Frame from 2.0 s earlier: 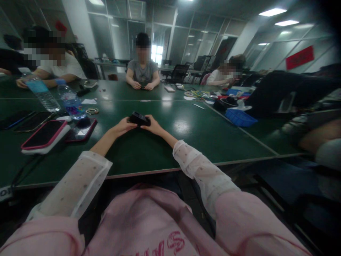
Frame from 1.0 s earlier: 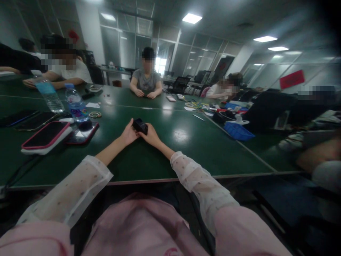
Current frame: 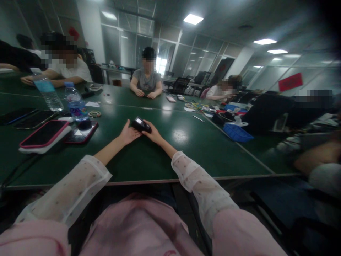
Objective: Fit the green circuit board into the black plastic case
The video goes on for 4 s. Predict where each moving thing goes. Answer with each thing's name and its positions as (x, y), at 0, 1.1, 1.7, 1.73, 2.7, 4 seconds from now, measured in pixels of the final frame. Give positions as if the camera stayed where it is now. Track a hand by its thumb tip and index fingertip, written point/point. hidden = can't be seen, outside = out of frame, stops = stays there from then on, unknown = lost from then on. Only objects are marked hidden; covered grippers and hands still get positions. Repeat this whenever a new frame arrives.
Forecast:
black plastic case: (142, 125) (141, 126) (141, 127) (141, 127) (156, 117) (155, 123)
left hand: (130, 120)/(141, 124) (133, 125)/(139, 124) stops
right hand: (142, 132)/(143, 121) (142, 132)/(142, 122) (142, 133)/(142, 122) (142, 133)/(142, 122) (156, 120)/(160, 112) (156, 128)/(158, 120)

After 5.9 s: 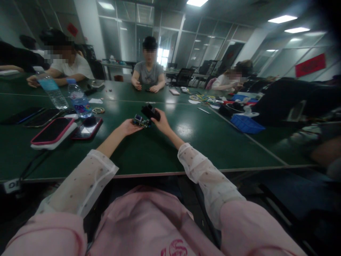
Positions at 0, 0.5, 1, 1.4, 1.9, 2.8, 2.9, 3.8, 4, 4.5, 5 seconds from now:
black plastic case: (151, 112) (143, 119) stops
right hand: (151, 118)/(155, 108) (145, 126)/(145, 115) (143, 128)/(144, 117) stops

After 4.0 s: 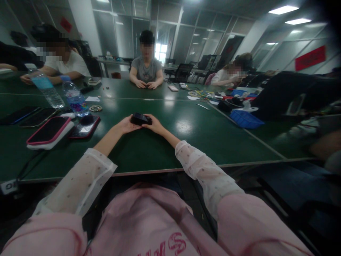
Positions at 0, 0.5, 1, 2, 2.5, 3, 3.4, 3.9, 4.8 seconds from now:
black plastic case: (141, 119) (141, 119) (142, 118) (151, 109) (156, 115) stops
right hand: (142, 126)/(143, 115) (142, 125)/(144, 116) (142, 125)/(144, 115) (150, 114)/(155, 106) (157, 119)/(160, 112) stops

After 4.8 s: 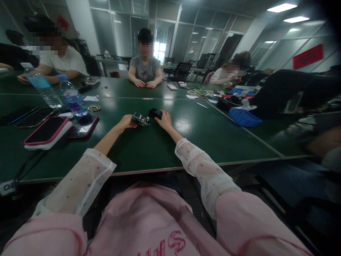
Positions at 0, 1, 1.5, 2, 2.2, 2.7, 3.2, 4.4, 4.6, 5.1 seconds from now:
black plastic case: (155, 114) (155, 113) (155, 113) (155, 114) (155, 112) (144, 112) (142, 118) stops
green circuit board: (141, 119) (143, 121) (142, 121) (141, 121) (141, 121) (139, 121) (134, 122) hidden hidden (135, 121)
left hand: (135, 115)/(137, 117) (139, 128)/(139, 123) stops
right hand: (156, 118)/(160, 111) (157, 118)/(161, 111) (156, 118)/(160, 111) (156, 118)/(160, 111) (156, 116)/(160, 110) (145, 117)/(147, 108) (143, 122)/(145, 113) stops

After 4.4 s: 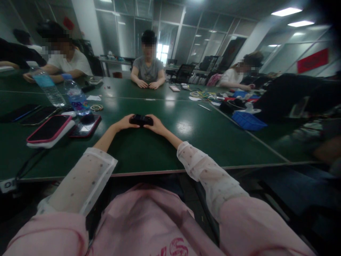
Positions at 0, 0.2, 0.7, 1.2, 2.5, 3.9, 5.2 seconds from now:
black plastic case: (143, 120) (143, 120) (144, 119) (146, 114) (164, 114) (147, 113) (144, 119)
right hand: (144, 126)/(145, 117) (144, 126)/(145, 117) (144, 124)/(147, 116) (147, 120)/(150, 111) (164, 118)/(168, 111) (148, 118)/(148, 108) (147, 123)/(146, 113)

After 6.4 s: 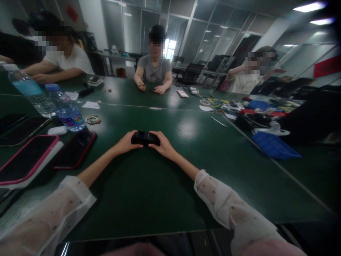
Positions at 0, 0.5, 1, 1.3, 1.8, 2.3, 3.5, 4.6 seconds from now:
black plastic case: (146, 138) (149, 137) (163, 127) (171, 128) (168, 131) (168, 131) (166, 130) (167, 127)
green circuit board: hidden (139, 140) (145, 139) stops
right hand: (149, 145)/(149, 133) (150, 143)/(152, 131) (163, 133)/(168, 123) (171, 134)/(177, 125) (170, 136)/(174, 127) (169, 136)/(174, 126) (170, 136)/(170, 127) (171, 133)/(172, 123)

